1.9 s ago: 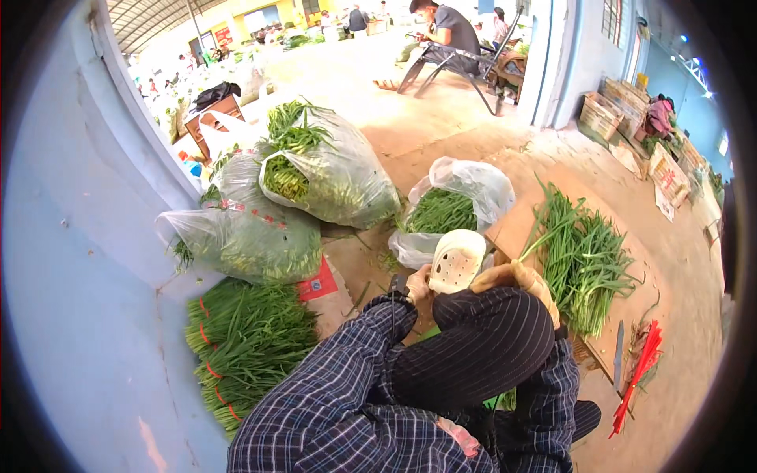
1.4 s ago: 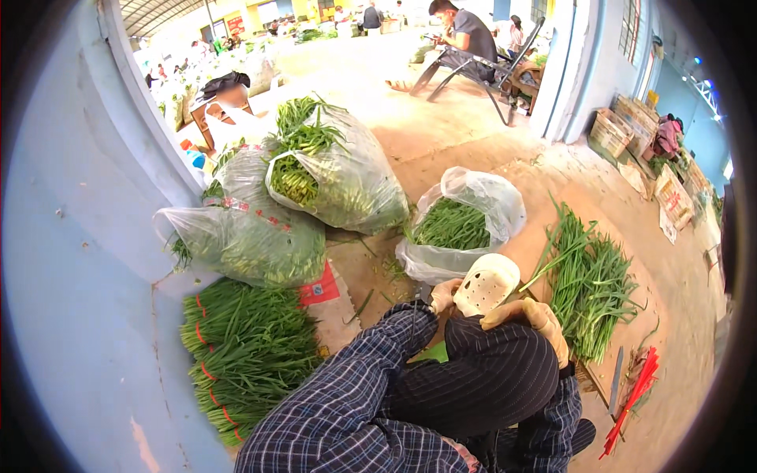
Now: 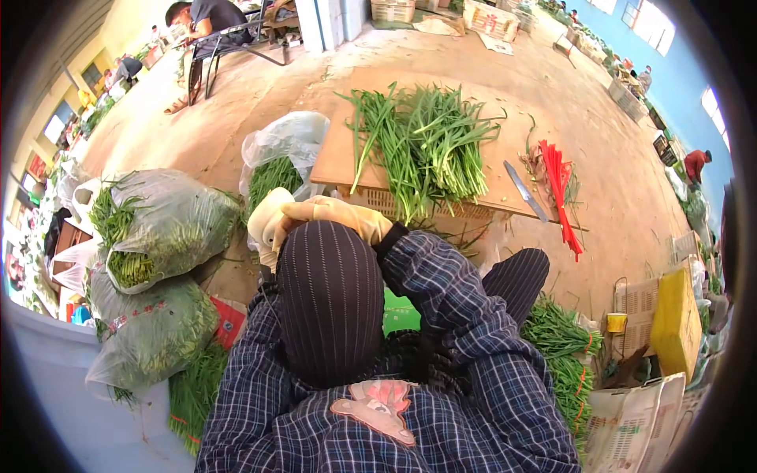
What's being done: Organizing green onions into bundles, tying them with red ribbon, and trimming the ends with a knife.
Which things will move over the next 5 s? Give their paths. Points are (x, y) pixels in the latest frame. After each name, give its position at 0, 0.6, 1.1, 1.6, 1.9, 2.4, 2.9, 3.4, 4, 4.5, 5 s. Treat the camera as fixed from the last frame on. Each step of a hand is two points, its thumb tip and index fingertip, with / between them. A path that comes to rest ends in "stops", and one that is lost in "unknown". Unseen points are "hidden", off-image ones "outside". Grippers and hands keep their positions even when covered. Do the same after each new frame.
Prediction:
single green onion: hidden hidden (454, 139) (433, 128) (416, 154) (412, 158) (370, 142) (356, 138) stops
single green onion: hidden hidden hidden hidden hidden hidden hidden hidden (440, 128) (436, 149) (401, 145)
left hand: (283, 244)/(283, 238) (268, 268)/(265, 261) (400, 127)/(390, 134) (407, 144)/(406, 152) (407, 148)/(410, 156) (409, 177)/(416, 176) (355, 168)/(341, 160) (347, 173)/(325, 154) (391, 158)/(386, 148) (443, 167)/(446, 172) (412, 156)/(417, 157)
right hand: (292, 225)/(279, 238) (363, 206)/(353, 198) (460, 161)/(459, 162) (402, 156)/(408, 159) (383, 192)/(388, 194) (375, 251)/(384, 254) (419, 266)/(429, 264) (427, 146)/(450, 142) (435, 149)/(450, 156) (440, 193)/(445, 198) (436, 229)/(436, 235)

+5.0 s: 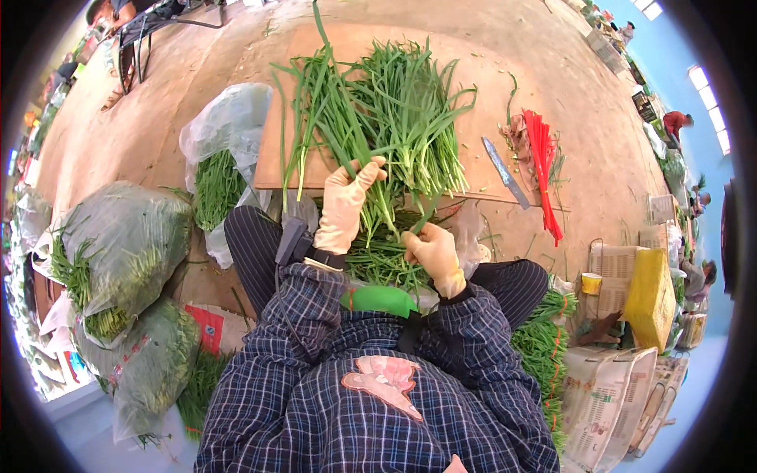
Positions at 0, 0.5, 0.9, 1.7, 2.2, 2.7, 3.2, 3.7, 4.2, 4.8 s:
small bunch of green onions: hidden hidden (433, 128) (368, 140) (365, 133) (359, 137) (361, 137) (288, 154) (289, 153) (291, 146)
single green onion: (357, 148) (266, 133) (292, 142) hidden hidden hidden hidden hidden hidden hidden
left hand: (373, 165)/(379, 161) (276, 136)/(278, 130) (305, 170)/(289, 160) (374, 126)/(383, 115) (363, 112)/(377, 104) (339, 95)/(357, 84) (345, 107)/(369, 93) (287, 114)/(303, 107) (282, 119)/(293, 114) (289, 144)/(271, 140)
right hand: (406, 237)/(406, 240) (419, 153)/(442, 152) (435, 147)/(444, 145) (425, 185)/(414, 186) (434, 188)/(432, 186) (428, 223)/(431, 202) (423, 203)/(417, 194) (403, 239)/(410, 198) (374, 178)/(358, 162) (329, 214)/(339, 201)

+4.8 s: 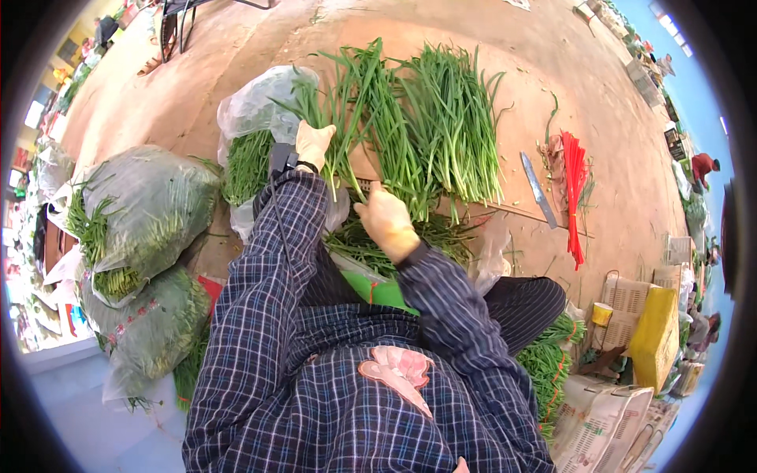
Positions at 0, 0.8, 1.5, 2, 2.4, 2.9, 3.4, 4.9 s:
small bunch of green onions: (335, 132) (335, 121) (343, 103) (341, 106) (339, 107) (339, 119) stops
left hand: (331, 130)/(313, 124) (331, 122)/(328, 115) (342, 140)/(319, 107) (347, 132)/(321, 105) (344, 129)/(319, 107) (368, 153)/(355, 125) (399, 204)/(393, 199) (375, 189)/(378, 179)
right hand: (364, 205)/(376, 193) (358, 177)/(343, 182) (361, 183)/(363, 193) (409, 234)/(417, 236) (434, 294)/(440, 292) (394, 231)/(393, 229) (407, 225)/(399, 222) (400, 242)/(415, 229)

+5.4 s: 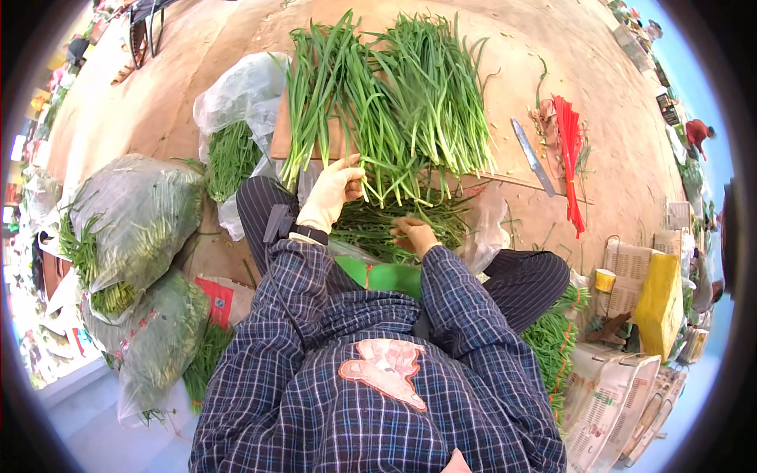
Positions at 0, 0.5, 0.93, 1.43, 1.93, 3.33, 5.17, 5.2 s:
thick bunch of green onions: (378, 123) (377, 122) (378, 124) (373, 122) (362, 109) (401, 122) (342, 71) (345, 70)
left hand: (359, 171)/(360, 157) (361, 172)/(361, 160) (360, 171)/(359, 159) (375, 171)/(369, 162) (378, 178)/(382, 172) (418, 196)/(422, 192) (314, 40)/(319, 43) (317, 40)/(322, 43)
right hand: (398, 216)/(396, 219) (403, 198)/(392, 192) (408, 248)/(412, 247) (397, 198)/(402, 200) (399, 137)/(408, 123) (438, 199)/(427, 200) (442, 193)/(450, 156) (440, 187)/(445, 154)

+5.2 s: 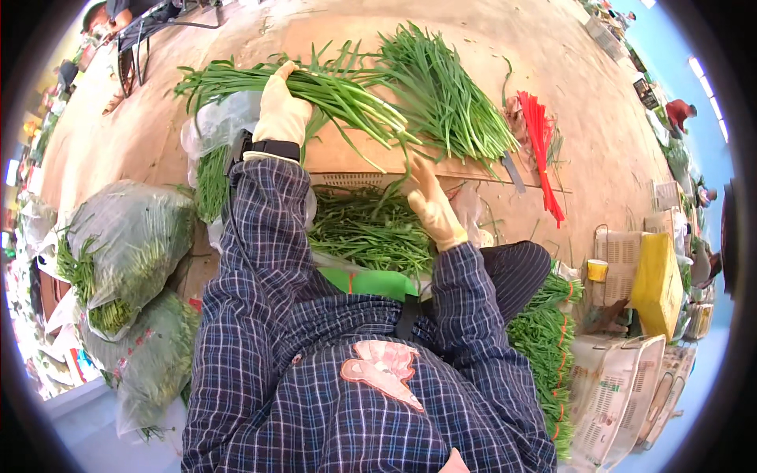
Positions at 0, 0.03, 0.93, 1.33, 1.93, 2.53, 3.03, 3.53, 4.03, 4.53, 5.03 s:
thick bunch of green onions: (313, 91) (316, 90) (291, 119) (272, 137) (282, 143) (301, 141) (334, 138) (320, 96) (316, 95) (352, 85) (361, 159)
left hand: (286, 65)/(290, 67) (288, 64)/(293, 66) (267, 79)/(290, 65) (237, 107)/(262, 72) (249, 117)/(268, 81) (281, 112)/(299, 85) (305, 96)/(320, 80) (273, 68)/(278, 70) (274, 66)/(279, 68) (376, 82)/(362, 78) (373, 173)/(388, 176)
right hand: (410, 193)/(417, 159) (408, 188)/(413, 158) (408, 209)/(403, 210) (404, 197)/(405, 173) (412, 237)/(419, 238) (391, 174)/(382, 169) (387, 167)/(359, 158) (408, 224)/(411, 216) (404, 165)/(396, 163) (373, 169)/(402, 119) (375, 204)/(362, 216)

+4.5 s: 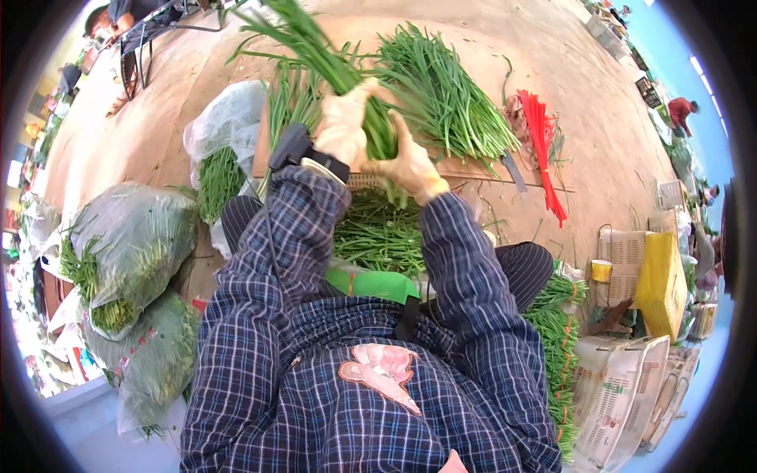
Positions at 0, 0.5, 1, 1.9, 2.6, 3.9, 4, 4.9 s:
thick bunch of green onions: (349, 85) (360, 159) (361, 104) (355, 73) (313, 114) (269, 117) (287, 114) (291, 117)
left hand: (372, 82)/(359, 79) (372, 173)/(387, 177) (387, 125)/(380, 113) (378, 95)/(326, 43) (319, 88)/(322, 90) (281, 105)/(278, 100) (293, 112)/(283, 103) (409, 108)/(396, 116)
right hand: (370, 169)/(400, 118) (374, 204)/(361, 217) (356, 168)/(382, 132) (336, 107)/(335, 92) (380, 152)/(379, 151) (342, 172)/(342, 161) (345, 181)/(345, 173) (458, 92)/(482, 86)

